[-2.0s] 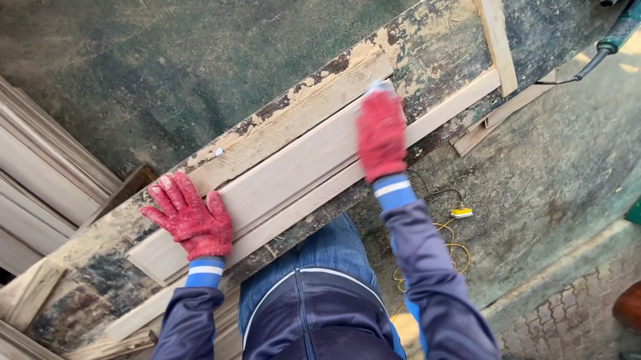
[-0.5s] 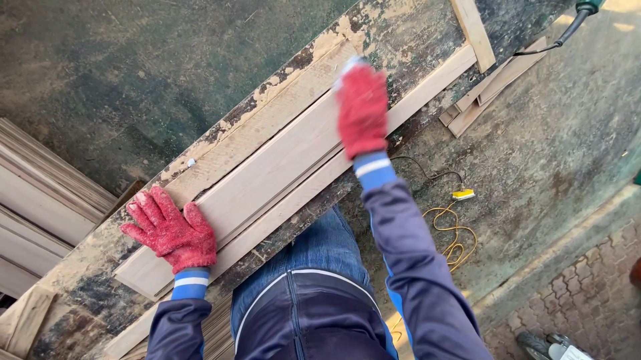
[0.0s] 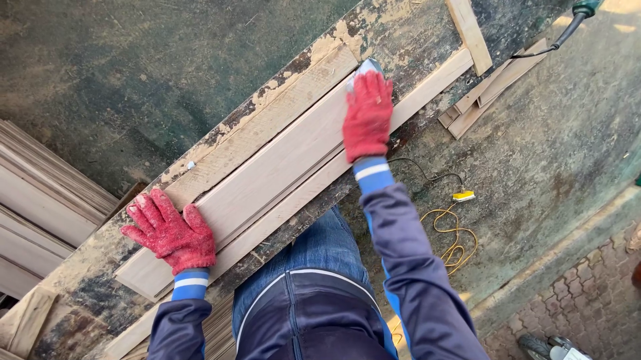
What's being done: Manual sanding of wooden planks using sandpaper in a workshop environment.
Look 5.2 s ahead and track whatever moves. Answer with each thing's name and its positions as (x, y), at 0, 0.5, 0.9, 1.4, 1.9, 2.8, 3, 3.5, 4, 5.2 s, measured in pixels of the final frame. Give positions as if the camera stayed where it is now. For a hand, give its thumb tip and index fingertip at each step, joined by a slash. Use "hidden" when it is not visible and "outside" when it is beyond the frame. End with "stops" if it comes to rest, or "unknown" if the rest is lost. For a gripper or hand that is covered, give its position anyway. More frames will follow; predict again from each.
folded grey-blue sandpaper: (367, 73) (342, 143) (313, 159) (282, 186) (286, 184) (270, 166) (299, 135) (264, 143) (248, 154) (266, 145)
left hand: (195, 206)/(156, 191) (193, 207)/(157, 190) (192, 210)/(156, 194) (192, 208)/(155, 193) (192, 207)/(153, 193) (192, 207)/(153, 192) (191, 207)/(152, 193) (187, 205)/(147, 193) (184, 206)/(142, 195) (123, 249)/(84, 260)
right hand: (345, 103)/(351, 83) (337, 151)/(342, 134) (312, 170)/(312, 153) (283, 197)/(280, 178) (291, 194)/(288, 179) (272, 180)/(270, 164) (290, 154)/(284, 136) (260, 158)/(249, 142) (252, 170)/(242, 156) (259, 167)/(250, 155)

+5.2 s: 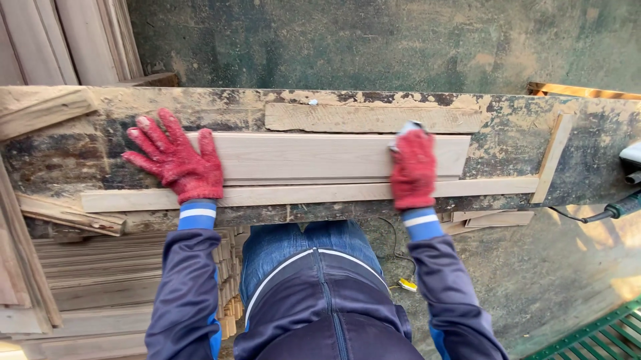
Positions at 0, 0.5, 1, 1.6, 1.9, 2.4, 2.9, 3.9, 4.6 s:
folded grey-blue sandpaper: (409, 135) (267, 132) (336, 130) (406, 136) (221, 145) (317, 156) (317, 146) (330, 190) (316, 190)
left hand: (210, 128)/(161, 109) (211, 127)/(163, 108) (207, 129)/(164, 109) (215, 165)/(172, 144) (195, 172)/(170, 157) (192, 175)/(170, 158) (193, 170)/(168, 153) (187, 178)/(166, 163) (188, 187)/(186, 175)
right hand: (382, 147)/(387, 133) (263, 155)/(262, 136) (328, 152)/(335, 135) (388, 156)/(392, 142) (222, 170)/(220, 155) (323, 177)/(305, 165) (317, 167)/(312, 153) (336, 210)/(319, 198) (314, 204)/(305, 199)

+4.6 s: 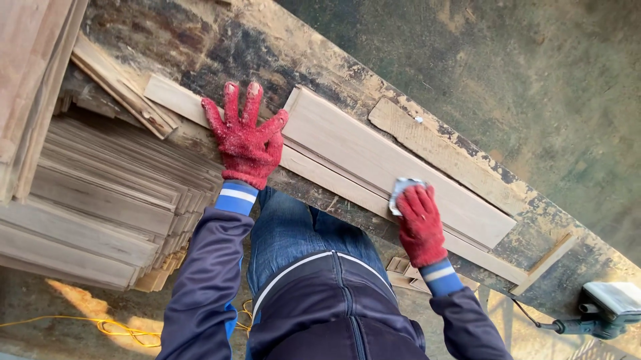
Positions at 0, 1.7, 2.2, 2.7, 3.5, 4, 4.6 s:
pale grooved wooden plank: (394, 170) (394, 170) (392, 158) (468, 191) (431, 199) (421, 188) (408, 186)
folded grey-blue sandpaper: (406, 193) (495, 204) (444, 189) (459, 195) (495, 206) (549, 223) (512, 202)
left hand: (278, 124)/(286, 112) (283, 120)/(293, 102) (304, 91)/(274, 75) (388, 197)/(382, 168) (347, 193)/(349, 176) (328, 187)/(326, 175) (315, 187)/(311, 162)
right hand: (395, 204)/(390, 195) (479, 214)/(497, 208) (424, 197)/(440, 186) (440, 212)/(471, 195) (467, 203)/(497, 201) (532, 225)/(551, 215) (504, 205)/(529, 200)

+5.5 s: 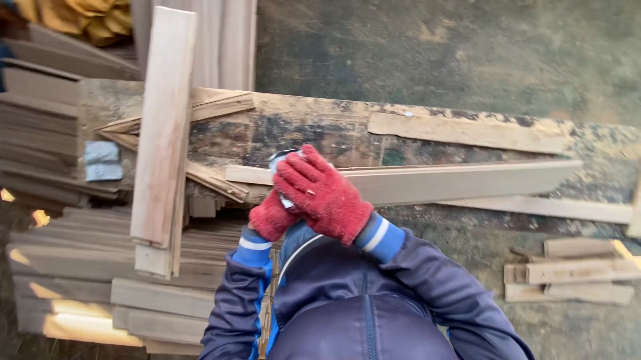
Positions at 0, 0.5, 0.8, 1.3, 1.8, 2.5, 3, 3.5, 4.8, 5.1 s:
pale grooved wooden plank: (431, 184) (436, 173) (432, 175) (420, 177) (377, 184) (362, 173) (362, 173) (365, 174) (338, 181) (347, 182)
folded grey-blue sandpaper: (284, 170) (541, 158) (424, 179) (356, 193) (412, 189) (347, 197) (343, 194) (275, 196) (392, 178) (410, 184)
left hand: (332, 199)/(326, 181) (327, 168)/(320, 163) (325, 166)/(317, 159) (310, 170)/(305, 164) (272, 176)/(256, 170) (339, 213)/(340, 206) (268, 159)/(251, 144) (270, 163)/(263, 145) (263, 165)/(264, 145) (346, 140)/(323, 119)
right hand: (290, 208)/(281, 177) (526, 171)/(536, 154) (418, 208)/(436, 183) (347, 221)/(343, 198) (409, 206)/(404, 194) (358, 197)/(346, 169) (344, 198)/(338, 191) (276, 199)/(273, 192) (384, 186)/(378, 178) (406, 186)/(403, 177)

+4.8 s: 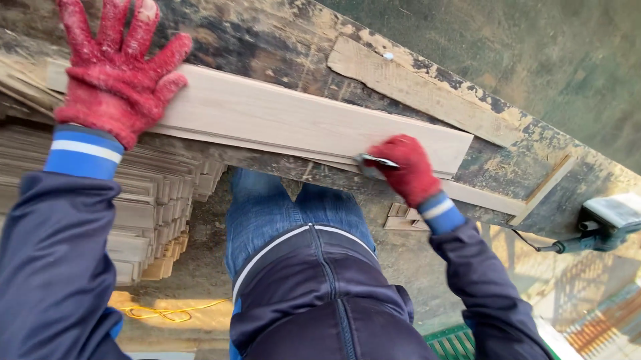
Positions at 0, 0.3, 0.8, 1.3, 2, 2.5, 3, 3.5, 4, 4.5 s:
pale grooved wooden plank: (290, 122) (299, 123) (290, 128) (290, 129) (286, 127) (285, 125) (288, 126) (281, 121) (318, 110) (337, 124)
folded grey-blue sandpaper: (375, 164) (386, 169) (432, 179) (395, 175) (443, 180) (423, 179) (414, 178) (373, 169) (361, 165) (177, 142)
left hand: (184, 79)/(185, 35) (331, 85)/(307, 33) (331, 97)/(321, 49) (329, 98)/(322, 48) (327, 97)/(322, 48) (325, 95)/(321, 46) (322, 92)/(319, 44) (328, 90)/(321, 38) (162, 94)/(146, 69) (169, 36)/(181, 60)
right hand: (360, 168)/(358, 158) (380, 169)/(382, 159) (415, 176)/(418, 172) (392, 170)/(395, 164) (434, 178)/(436, 172) (423, 178)/(422, 172) (413, 174)/(417, 168) (368, 167)/(376, 162) (357, 166)/(356, 160) (166, 148)/(159, 129)

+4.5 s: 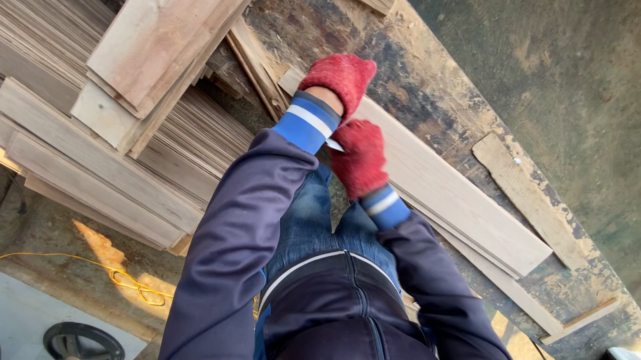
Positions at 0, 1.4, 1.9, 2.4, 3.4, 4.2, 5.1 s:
pale grooved wooden plank: (426, 180) (424, 185) (436, 196) (435, 190) (478, 218) (441, 188) (469, 182)
folded grey-blue sandpaper: (335, 145) (461, 242) (501, 273) (494, 337) outside (445, 220) (386, 172)
left hand: (359, 69)/(347, 86) (437, 167)/(457, 131) (445, 180)/(469, 148) (426, 206)/(446, 160) (473, 229)/(468, 228) (400, 72)/(398, 59) (420, 104)/(398, 91)
right hand: (322, 145)/(328, 130) (454, 237)/(460, 238) (504, 269)/(505, 270) (493, 326)/(497, 339) outside (441, 219)/(444, 219) (382, 176)/(384, 162)

